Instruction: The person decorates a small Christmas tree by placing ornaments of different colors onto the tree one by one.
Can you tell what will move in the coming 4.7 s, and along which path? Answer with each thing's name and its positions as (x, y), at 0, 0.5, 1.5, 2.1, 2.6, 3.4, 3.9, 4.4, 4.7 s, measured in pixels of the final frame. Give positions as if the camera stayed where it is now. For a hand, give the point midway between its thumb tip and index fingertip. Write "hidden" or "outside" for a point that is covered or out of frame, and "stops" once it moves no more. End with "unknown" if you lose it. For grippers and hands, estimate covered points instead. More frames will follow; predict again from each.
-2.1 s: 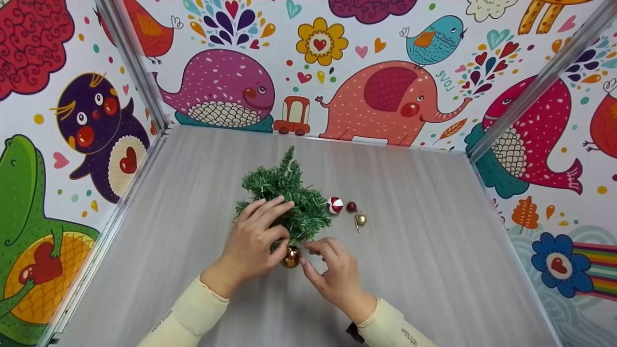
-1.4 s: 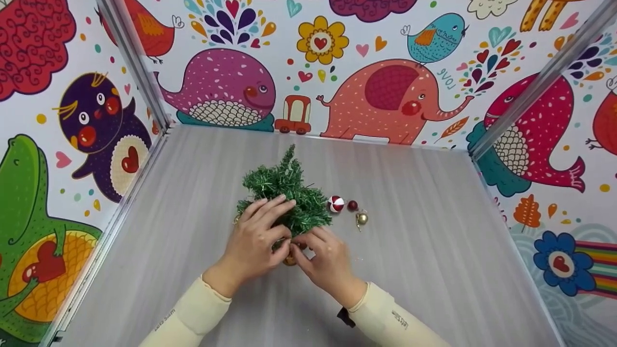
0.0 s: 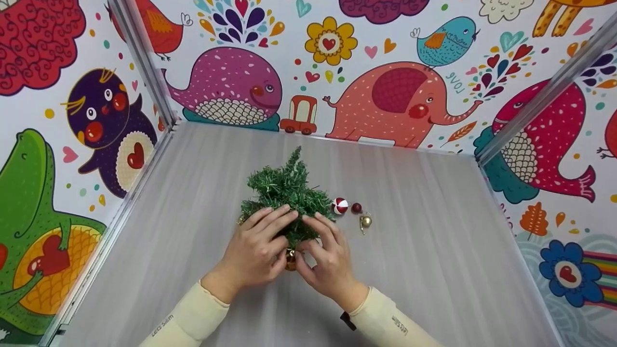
left hand: (281, 252) (278, 249) (282, 237) (284, 236) (280, 242) (288, 240) (292, 233) stops
right hand: (300, 254) (300, 252) (302, 242) (303, 242) (302, 247) (303, 247) (329, 239) (369, 235) (375, 234)

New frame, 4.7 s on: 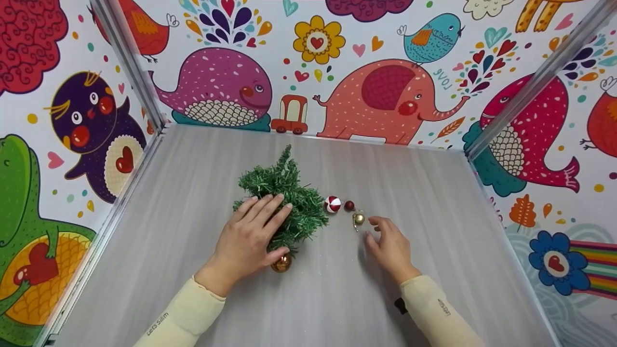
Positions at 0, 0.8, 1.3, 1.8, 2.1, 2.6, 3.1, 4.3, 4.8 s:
left hand: (289, 232) (288, 232) (289, 231) (282, 230) (277, 229) (270, 227) (264, 224) stops

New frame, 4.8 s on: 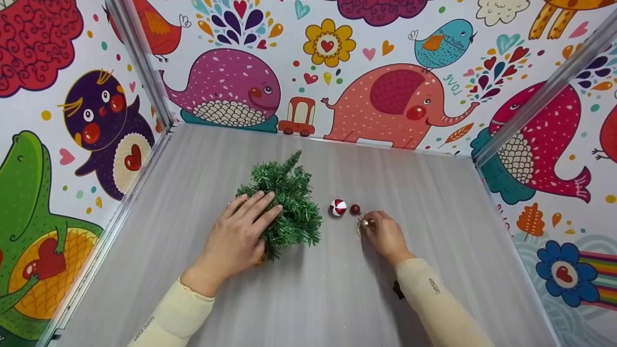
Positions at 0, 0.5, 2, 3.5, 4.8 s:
small gold ball ornament: (365, 223) (360, 225) (312, 240) (303, 252) (289, 253)
left hand: (269, 224) (270, 225) (282, 229) (281, 246) (284, 250)
right hand: (365, 227) (359, 230) (311, 247) (302, 255) (290, 255)

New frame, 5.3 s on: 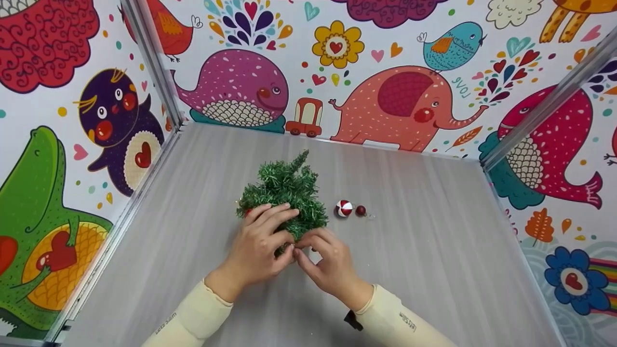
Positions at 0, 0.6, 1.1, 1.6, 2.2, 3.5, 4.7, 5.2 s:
left hand: (289, 247) (282, 254) (279, 258) (279, 246) (281, 238) stops
right hand: (296, 253) (298, 255) (298, 257) (300, 248) (302, 239) (303, 235) (303, 241) (304, 241)

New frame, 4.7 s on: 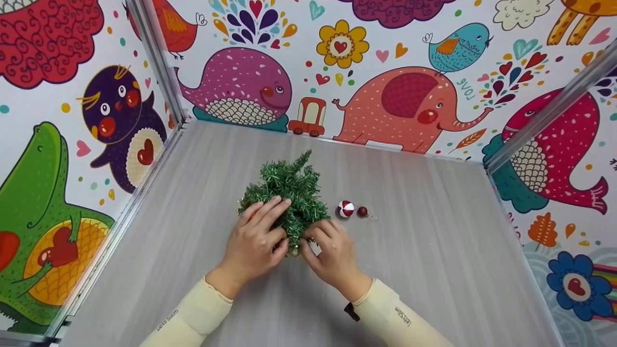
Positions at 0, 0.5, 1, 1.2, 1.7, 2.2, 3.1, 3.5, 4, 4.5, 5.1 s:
left hand: (281, 242) (284, 240) (294, 230) (294, 230) (293, 232) (293, 232) (281, 230) (277, 227) (273, 226) (270, 225) (264, 223)
right hand: (304, 242) (305, 241) (329, 239) (348, 232) (347, 216) (339, 210) (342, 213) stops

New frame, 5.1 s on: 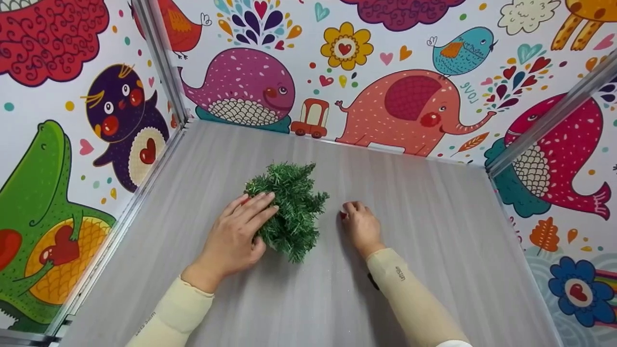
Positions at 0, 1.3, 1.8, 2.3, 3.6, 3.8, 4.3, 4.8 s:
red and white striped ball ornament: (344, 215) (348, 214) (346, 224) (345, 232) (329, 249) (322, 253) (313, 257) (312, 259)
left hand: (267, 224) (265, 224) (265, 226) (266, 225) (281, 231) (287, 234) (299, 250) (294, 252)
right hand: (345, 216) (348, 219) (345, 230) (344, 239) (332, 257) (323, 260) (315, 265) (315, 266)

